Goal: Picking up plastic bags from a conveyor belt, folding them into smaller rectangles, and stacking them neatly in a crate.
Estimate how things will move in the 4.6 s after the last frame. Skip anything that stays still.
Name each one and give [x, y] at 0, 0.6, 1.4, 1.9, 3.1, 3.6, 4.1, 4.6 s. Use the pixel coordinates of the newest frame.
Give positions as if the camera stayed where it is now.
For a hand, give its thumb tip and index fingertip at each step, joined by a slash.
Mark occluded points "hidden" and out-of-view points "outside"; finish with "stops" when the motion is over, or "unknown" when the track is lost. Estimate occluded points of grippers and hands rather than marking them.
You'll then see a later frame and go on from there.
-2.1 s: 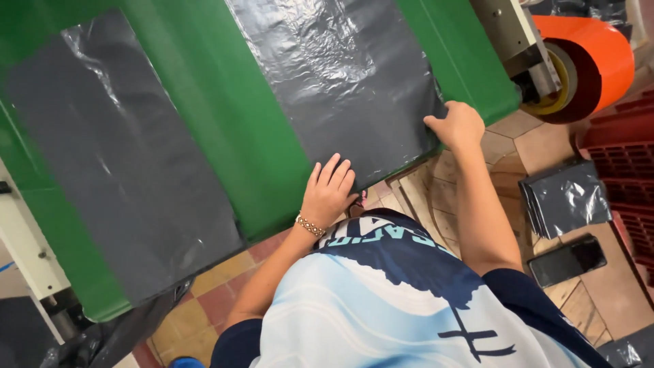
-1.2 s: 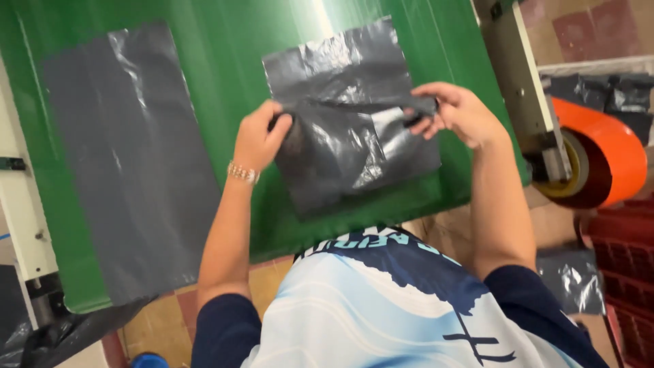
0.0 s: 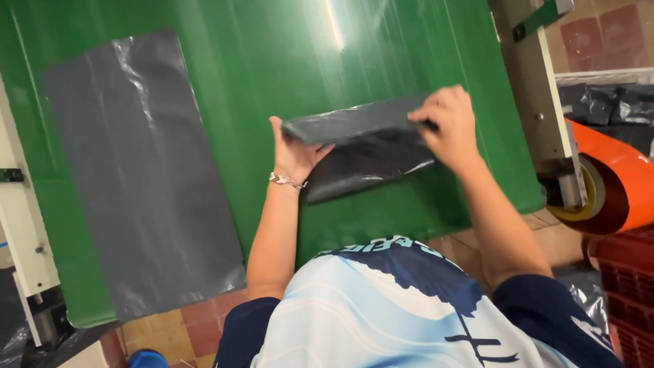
dark grey plastic bag: [366, 146] [374, 154] [418, 144] [409, 150] stops
dark grey plastic bag: [145, 176] [145, 176] [145, 176] [154, 212] [109, 162] [164, 114] [159, 109] [156, 141]
left hand: [270, 116]/[313, 117] [332, 193]/[325, 196] [390, 131]/[374, 131] [240, 253]/[203, 223] [76, 250]/[82, 243] [78, 91]/[65, 88] [104, 94]/[115, 94] [58, 143]/[68, 136]
right hand: [419, 123]/[414, 120] [403, 187]/[396, 160] [435, 170]/[435, 170] [306, 253]/[284, 231] [197, 211]/[191, 205] [155, 44]/[162, 44] [172, 49]/[172, 36] [192, 149]/[172, 147]

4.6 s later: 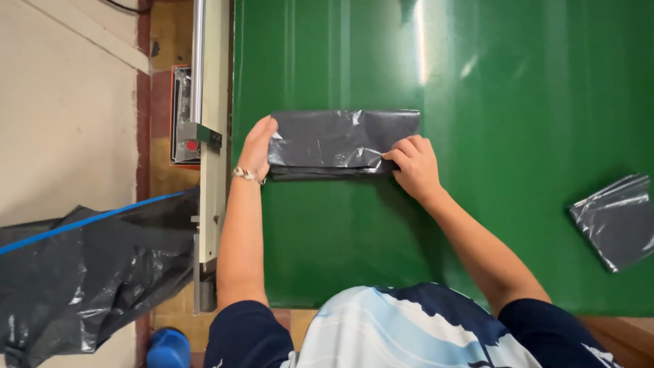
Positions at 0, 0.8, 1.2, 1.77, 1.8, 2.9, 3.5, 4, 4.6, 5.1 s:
dark grey plastic bag: [616, 222] [616, 222] [616, 222] [616, 222] [616, 222] [616, 222] [622, 224] [626, 225] [641, 367] hidden
dark grey plastic bag: [344, 143] [377, 169] [388, 178] [405, 195] [410, 197] [528, 232] outside outside outside outside
left hand: [269, 122]/[271, 118] [346, 223]/[336, 220] [347, 154]/[347, 162] [376, 166]/[370, 162] [381, 167]/[376, 165] [466, 206]/[457, 198] [624, 200]/[618, 188] [601, 195]/[598, 185] [643, 349]/outside outside/[579, 328]
right hand: [397, 162]/[387, 157] [345, 225]/[341, 209] [398, 184]/[390, 188] [396, 198]/[393, 201] [399, 201]/[397, 205] [512, 234]/[509, 226] [648, 239]/outside [631, 235]/outside [653, 361]/outside outside/[611, 360]

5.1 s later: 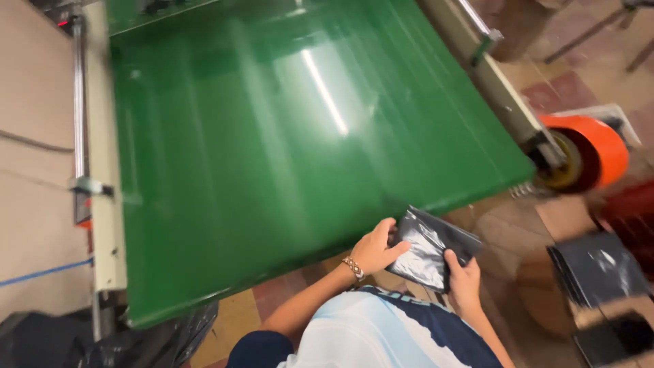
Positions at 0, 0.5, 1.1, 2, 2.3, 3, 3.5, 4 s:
dark grey plastic bag: [431, 250] [630, 292] outside [646, 269] outside [472, 224] stops
left hand: [409, 246]/[394, 222] [544, 271]/[535, 271] [568, 250]/[560, 239] [586, 250]/[554, 235] [581, 252]/[558, 239] [310, 360]/[306, 362] outside [200, 278]/[196, 273]
right hand: [450, 251]/[453, 246] [602, 301]/[609, 303] [608, 259]/[650, 248] [579, 250]/[599, 236] [592, 268]/[609, 259] [395, 267]/[390, 265] [263, 329]/[258, 326] [274, 262]/[269, 255]

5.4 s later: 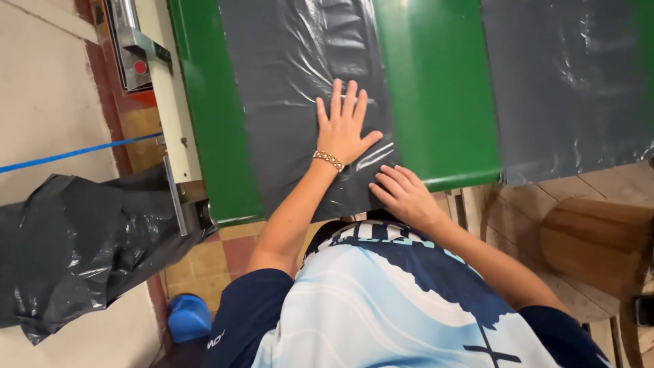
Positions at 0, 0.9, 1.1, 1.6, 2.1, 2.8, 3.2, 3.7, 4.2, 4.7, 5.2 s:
dark grey plastic bag: [312, 97] [305, 23] [304, 23] [301, 19] [302, 50] [301, 49] [318, 63] [338, 84] [321, 97] [324, 103] [324, 103]
dark grey plastic bag: [572, 77] [572, 77] [572, 77] [572, 77] [572, 77] [572, 77] [572, 77] [572, 77] [572, 77] [506, 58] [489, 78]
left hand: [382, 136]/[364, 93] [239, 26]/[229, 39] [233, 24]/[229, 27] outside/[276, 1] [249, 39]/[217, 16] [276, 79]/[248, 36] [295, 122]/[287, 117] [312, 76]/[302, 82] [371, 116]/[367, 85] [508, 179]/[547, 151] [535, 163]/[546, 156]
right hand: [378, 197]/[370, 186] outside outside outside [347, 59]/[347, 48] [334, 32]/outside [298, 122]/[286, 89] [358, 90]/[353, 90] [502, 176]/[494, 182] [548, 165]/[558, 165] [614, 177]/[630, 155]

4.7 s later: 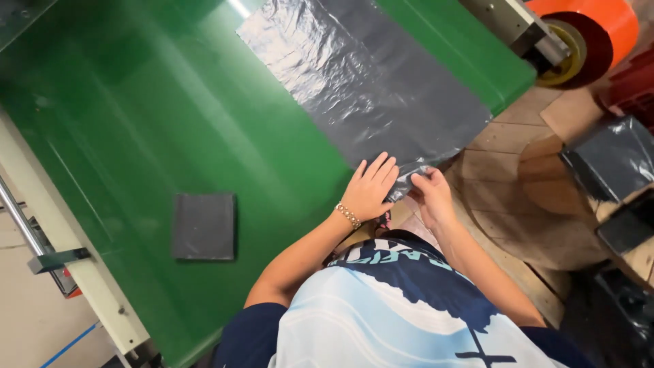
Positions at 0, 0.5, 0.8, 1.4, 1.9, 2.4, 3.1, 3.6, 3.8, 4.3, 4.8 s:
dark grey plastic bag: [204, 226] [204, 226] [204, 226] [204, 226] [204, 226] [204, 226] [204, 226] [204, 226] [204, 226] [212, 228] [220, 230]
dark grey plastic bag: [363, 92] [358, 114] [345, 110] [343, 114] [343, 113] [341, 116] [376, 117] [393, 106] [364, 121] [217, 214] [228, 219]
left hand: [391, 201]/[398, 168] [378, 191]/[384, 181] [293, 95]/[290, 102] [272, 76]/[253, 71] [250, 96]/[295, 91] [324, 160]/[309, 142] [325, 88]/[349, 119] [360, 104]/[353, 99] [330, 148]/[318, 145] [181, 218]/[172, 230] [205, 211]/[191, 204]
right hand: [411, 175]/[420, 170] [468, 157]/[468, 133] [396, 53]/[407, 42] [344, 39]/[346, 12] [364, 46]/[360, 42] [396, 105]/[385, 101] [398, 143]/[389, 144] [401, 121]/[408, 121] [363, 128]/[364, 105] [217, 222]/[219, 209] [230, 225]/[218, 191]

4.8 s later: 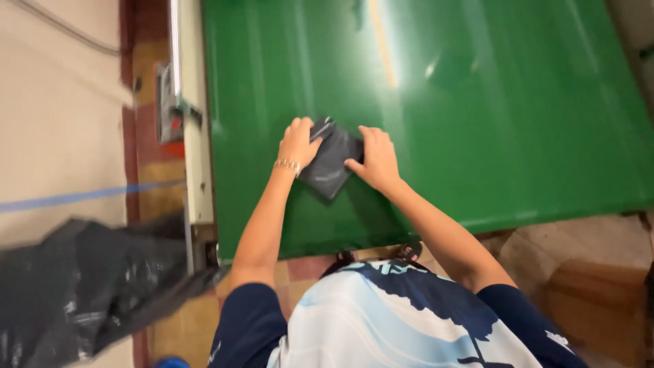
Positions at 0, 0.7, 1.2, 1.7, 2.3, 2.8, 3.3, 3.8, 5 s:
dark grey plastic bag: [330, 164] [521, 239] hidden hidden hidden hidden hidden hidden hidden
dark grey plastic bag: [331, 159] [595, 257] outside outside outside outside outside hidden hidden
left hand: [321, 140]/[312, 128] [529, 220]/[540, 206] [636, 282]/[649, 269] [642, 284]/[649, 271] [634, 283]/[633, 269] [554, 275]/[555, 262] [425, 244]/[424, 228] [312, 234]/[304, 222] [364, 166]/[359, 172]
right hand: [347, 163]/[360, 128] [530, 238]/[524, 216] outside outside outside outside [515, 214]/[531, 206] [394, 185]/[398, 179] [323, 211]/[332, 202]

